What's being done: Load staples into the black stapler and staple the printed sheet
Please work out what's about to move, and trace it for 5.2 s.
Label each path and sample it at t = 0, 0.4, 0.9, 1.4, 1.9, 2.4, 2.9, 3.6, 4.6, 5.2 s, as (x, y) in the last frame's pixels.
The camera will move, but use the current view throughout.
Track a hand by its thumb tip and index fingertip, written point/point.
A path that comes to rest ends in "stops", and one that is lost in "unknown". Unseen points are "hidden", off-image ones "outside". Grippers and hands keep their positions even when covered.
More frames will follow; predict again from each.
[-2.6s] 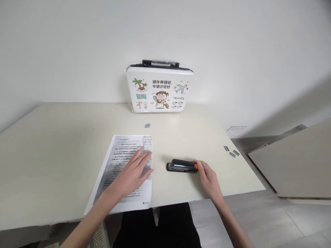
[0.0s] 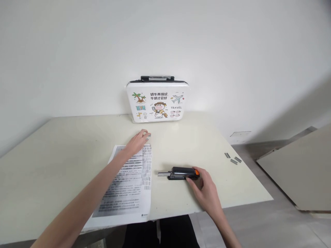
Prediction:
black stapler with orange button: (184, 173) (183, 174) (184, 173) (184, 173) (185, 173) (185, 173) (185, 173) (184, 180) (184, 181) (185, 184)
printed paper sheet: (126, 182) (126, 182) (126, 182) (126, 182) (126, 182) (126, 182) (126, 182) (126, 182) (128, 183) (145, 180)
strip of staples: (147, 136) (144, 137) (152, 142) (158, 168) (165, 172) hidden hidden hidden hidden hidden
left hand: (148, 139)/(151, 136) (148, 136)/(150, 133) (152, 138)/(156, 136) (160, 170)/(161, 166) (164, 174)/(166, 171) (164, 174)/(167, 172) (165, 175)/(168, 173) (168, 184)/(168, 183) (140, 228)/(143, 193) (163, 229)/(167, 200)
right hand: (190, 177)/(192, 169) (190, 178)/(192, 169) (190, 178)/(192, 169) (191, 178)/(193, 169) (191, 177)/(193, 168) (192, 177)/(193, 168) (192, 177)/(193, 169) (190, 182)/(190, 175) (190, 185)/(189, 178) (190, 189)/(188, 181)

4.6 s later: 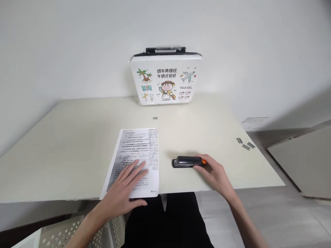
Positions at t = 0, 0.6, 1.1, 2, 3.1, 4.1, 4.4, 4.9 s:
black stapler with orange button: (189, 162) (190, 165) (188, 167) (187, 168) (186, 166) (185, 167) (189, 166) (208, 164)
printed paper sheet: (134, 161) (149, 161) (149, 161) (154, 162) (155, 161) (152, 163) (146, 166) (153, 167)
left hand: (146, 199)/(149, 170) (168, 201)/(172, 177) (175, 179)/(174, 156) (183, 181)/(177, 154) (184, 180)/(178, 154) (179, 179)/(174, 153) (172, 181)/(169, 155) (139, 189)/(144, 169)
right hand: (196, 165)/(194, 159) (195, 169)/(193, 162) (191, 159)/(188, 155) (180, 153)/(177, 156) (178, 155)/(176, 153) (180, 157)/(175, 150) (195, 173)/(194, 164) (212, 170)/(212, 162)

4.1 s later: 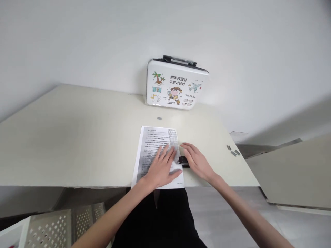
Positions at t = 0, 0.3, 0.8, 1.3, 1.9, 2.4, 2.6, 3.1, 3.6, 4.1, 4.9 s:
black stapler with orange button: (188, 162) (190, 162) (205, 161) (216, 166) (206, 159) (168, 145) (166, 138) (166, 138) (166, 138) (167, 134) (170, 132)
printed paper sheet: (158, 156) (153, 157) (158, 160) (198, 143) (209, 142) stops
left hand: (182, 172)/(178, 149) (175, 173)/(175, 150) (144, 179)/(152, 160) (195, 158)/(195, 146) (175, 151)/(177, 145) (148, 152)/(151, 147) (147, 149)/(149, 145) (145, 123)/(146, 123) (142, 118)/(144, 122) (145, 121)/(154, 126) (150, 129)/(151, 123)
right hand: (185, 152)/(179, 147) (196, 168)/(195, 161) (210, 166)/(209, 160) (221, 171)/(221, 165) (211, 163)/(209, 159) (171, 148)/(171, 142) (169, 141)/(169, 136) (178, 132)/(173, 130) (171, 138)/(170, 135) (176, 139)/(171, 135) (180, 139)/(175, 134)

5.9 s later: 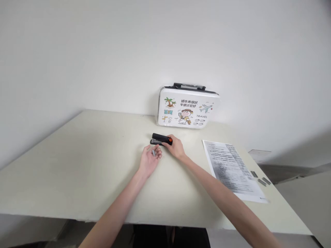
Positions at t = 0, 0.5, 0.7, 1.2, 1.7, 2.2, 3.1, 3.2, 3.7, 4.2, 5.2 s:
printed paper sheet: (231, 169) (231, 169) (231, 169) (231, 169) (231, 169) (231, 166) (206, 179) (195, 184) (158, 181) (158, 181) (161, 178)
strip of staples: (154, 152) (164, 155) (173, 159) (273, 185) stops
left hand: (152, 146)/(158, 146) (159, 146)/(172, 147) (166, 147)/(178, 153) (165, 144)/(174, 148) (165, 145)/(173, 147) (168, 146)/(174, 147) (174, 155)/(176, 149) (178, 164)/(178, 155) (152, 173)/(154, 157) (144, 161)/(142, 150) (145, 162)/(141, 151)
right hand: (164, 142)/(166, 139) (163, 159)/(163, 152) (176, 163)/(175, 156) (272, 188)/(273, 184) (279, 192)/(280, 186) (244, 189)/(241, 177) (205, 210)/(204, 192) (195, 215)/(193, 195) (224, 197)/(216, 187) (234, 189)/(228, 188) (234, 189)/(228, 187)

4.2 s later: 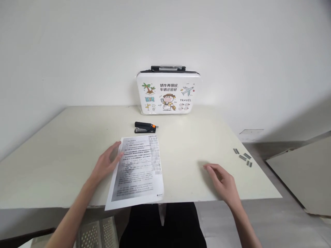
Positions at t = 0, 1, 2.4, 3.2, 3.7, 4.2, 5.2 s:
black stapler with orange button: (145, 127) (145, 127) (150, 123) (192, 161) (190, 163) stops
left hand: (122, 153)/(121, 142) (124, 154)/(122, 143) (152, 124)/(150, 120) (192, 166)/(192, 157) (170, 168)/(171, 159) (180, 165)/(178, 162) (158, 126)/(159, 126)
right hand: (208, 168)/(205, 168) (208, 168)/(205, 167) (210, 167)/(205, 167) (209, 161)/(205, 161) (207, 159)/(200, 161) stops

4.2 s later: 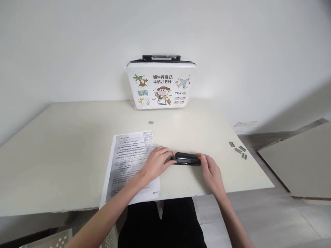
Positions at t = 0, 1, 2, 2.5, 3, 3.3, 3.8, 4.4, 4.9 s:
black stapler with orange button: (187, 159) (186, 159) (187, 160) (187, 160) (187, 162) (187, 167) (188, 169) (187, 168) (185, 167)
strip of staples: (151, 122) (151, 122) (157, 161) (165, 159) hidden hidden hidden hidden hidden
left hand: (176, 162)/(174, 159) (153, 122)/(153, 123) (158, 160)/(158, 158) (166, 160)/(166, 159) (161, 166)/(161, 165) (167, 174)/(165, 172) (177, 177)/(172, 173) (178, 172)/(174, 166) (149, 192)/(151, 171)
right hand: (203, 156)/(196, 157) (202, 155)/(195, 158) (203, 157)/(197, 158) (203, 157)/(197, 157) (193, 165)/(194, 157) (192, 170)/(193, 162) (193, 173)/(194, 165) stops

